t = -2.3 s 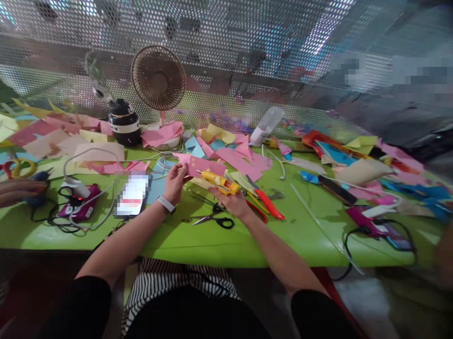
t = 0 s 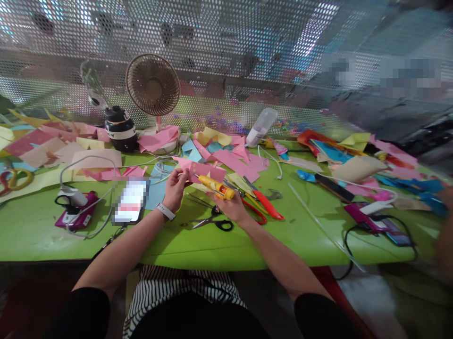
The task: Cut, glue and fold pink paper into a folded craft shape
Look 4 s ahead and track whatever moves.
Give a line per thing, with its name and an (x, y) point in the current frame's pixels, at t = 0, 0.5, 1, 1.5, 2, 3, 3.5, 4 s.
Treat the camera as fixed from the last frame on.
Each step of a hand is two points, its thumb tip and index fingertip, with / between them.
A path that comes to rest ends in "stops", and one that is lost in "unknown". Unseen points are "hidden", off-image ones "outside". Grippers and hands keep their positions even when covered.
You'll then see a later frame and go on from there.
yellow hot glue gun: (217, 187) (217, 188) (216, 187) (237, 177) (252, 180) (280, 201) stops
left hand: (189, 171)/(187, 173) (188, 171)/(187, 174) (189, 171)/(187, 174) (185, 167)/(182, 170) (184, 165)/(180, 170) stops
right hand: (206, 193)/(209, 197) (207, 194)/(207, 194) (206, 193)/(209, 195) (222, 182)/(225, 185) (253, 184)/(251, 178) (234, 211)/(228, 208) (256, 194)/(252, 194) (239, 206)/(234, 205)

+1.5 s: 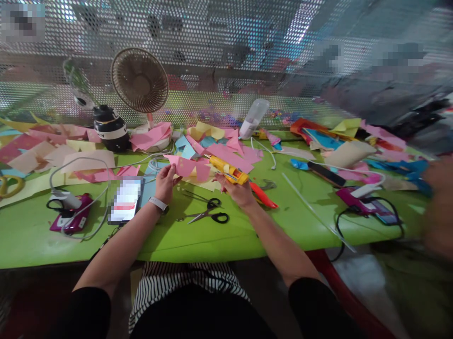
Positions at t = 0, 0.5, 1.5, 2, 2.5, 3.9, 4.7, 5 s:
yellow hot glue gun: (229, 170) (245, 172) (273, 190) stops
metal tweezers: (193, 196) (193, 196) (193, 196) (193, 196) (193, 196) (200, 187) (204, 190) (201, 184)
right hand: (214, 176)/(218, 179) (246, 176)/(244, 170) (228, 204)/(222, 201) (250, 186)/(246, 186) (233, 199)/(229, 198) (195, 182)/(201, 184) (193, 193)/(192, 190) (190, 187)/(187, 186)

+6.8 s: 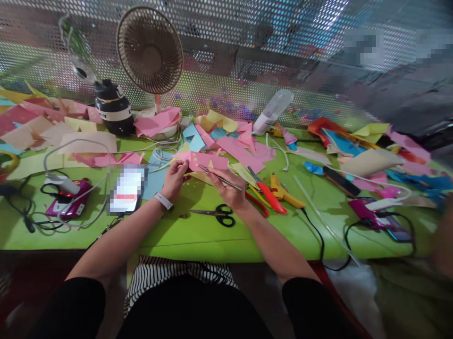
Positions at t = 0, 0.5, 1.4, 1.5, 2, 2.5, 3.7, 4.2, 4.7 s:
metal tweezers: (222, 179) (231, 170) stops
right hand: (210, 175)/(205, 172) (220, 165)/(216, 166) (222, 162)/(218, 164) stops

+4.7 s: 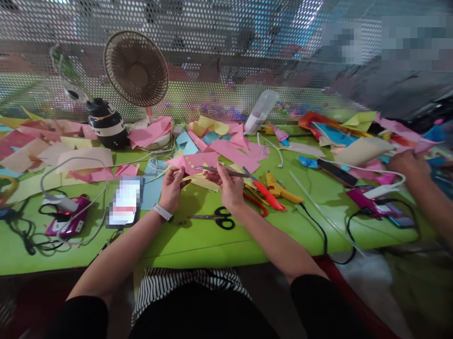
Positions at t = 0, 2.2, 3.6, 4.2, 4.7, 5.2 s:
pink folded paper piece: (194, 164) (195, 162) (196, 169) (198, 164) (171, 162) (171, 162)
metal tweezers: (226, 171) hidden (215, 224) (217, 212) (225, 200) (217, 182)
left hand: (185, 169)/(179, 172) (182, 168)/(177, 169) (184, 166)/(183, 167) (179, 166)/(185, 164) (180, 163)/(177, 161) (181, 163)/(175, 162)

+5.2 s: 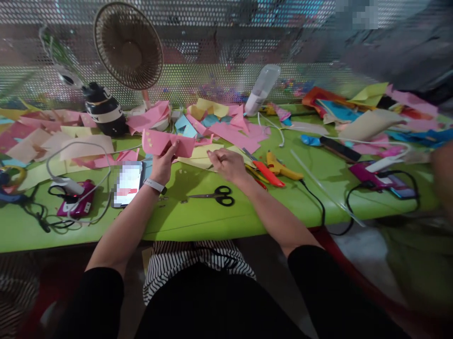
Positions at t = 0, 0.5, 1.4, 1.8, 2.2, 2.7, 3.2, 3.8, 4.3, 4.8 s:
pink folded paper piece: (168, 144) (167, 144) (168, 149) (168, 148) (173, 144) (175, 151) (193, 161) (199, 163) stops
yellow hot glue gun: (280, 168) (276, 160) (267, 144) (229, 144) (232, 130) (222, 126) (211, 133) (225, 135) (221, 136) (222, 138)
metal tweezers: (214, 162) (215, 172) stops
left hand: (178, 143)/(173, 144) (181, 143)/(174, 144) (180, 146)/(176, 146) (180, 145)/(174, 147) (181, 145)/(184, 147) (181, 154)/(185, 155) (203, 167)/(205, 164) (206, 164)/(208, 165) (210, 167)/(210, 167) (208, 165)/(209, 169)
right hand: (207, 154)/(209, 164) (249, 165)/(239, 153) (256, 152)/(258, 153) (220, 157)/(222, 155) (220, 135)/(218, 135) (216, 127)/(208, 130) (207, 134)/(201, 136) (227, 137)/(217, 133) (227, 139)/(211, 137) unknown

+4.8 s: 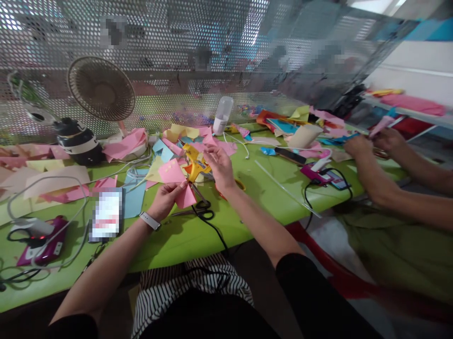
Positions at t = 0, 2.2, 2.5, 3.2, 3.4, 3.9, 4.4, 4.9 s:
pink folded paper piece: (177, 182) (171, 178) (171, 180) (159, 176) (160, 177) (162, 178) (159, 176) (159, 176)
yellow hot glue gun: (194, 160) (182, 155) (184, 152) (165, 147) (167, 147) (164, 154) (162, 153) (160, 153)
long translucent glue stick: (286, 191) (278, 180) (267, 190) (228, 190) (208, 201) (194, 210) (211, 157) (221, 152)
left hand: (187, 185)/(189, 188) (182, 180)/(181, 178) (176, 178)/(177, 175) (164, 172)/(165, 172) (166, 174)/(167, 174) (171, 176)/(172, 176) (168, 173)/(170, 174) (169, 175)/(171, 173)

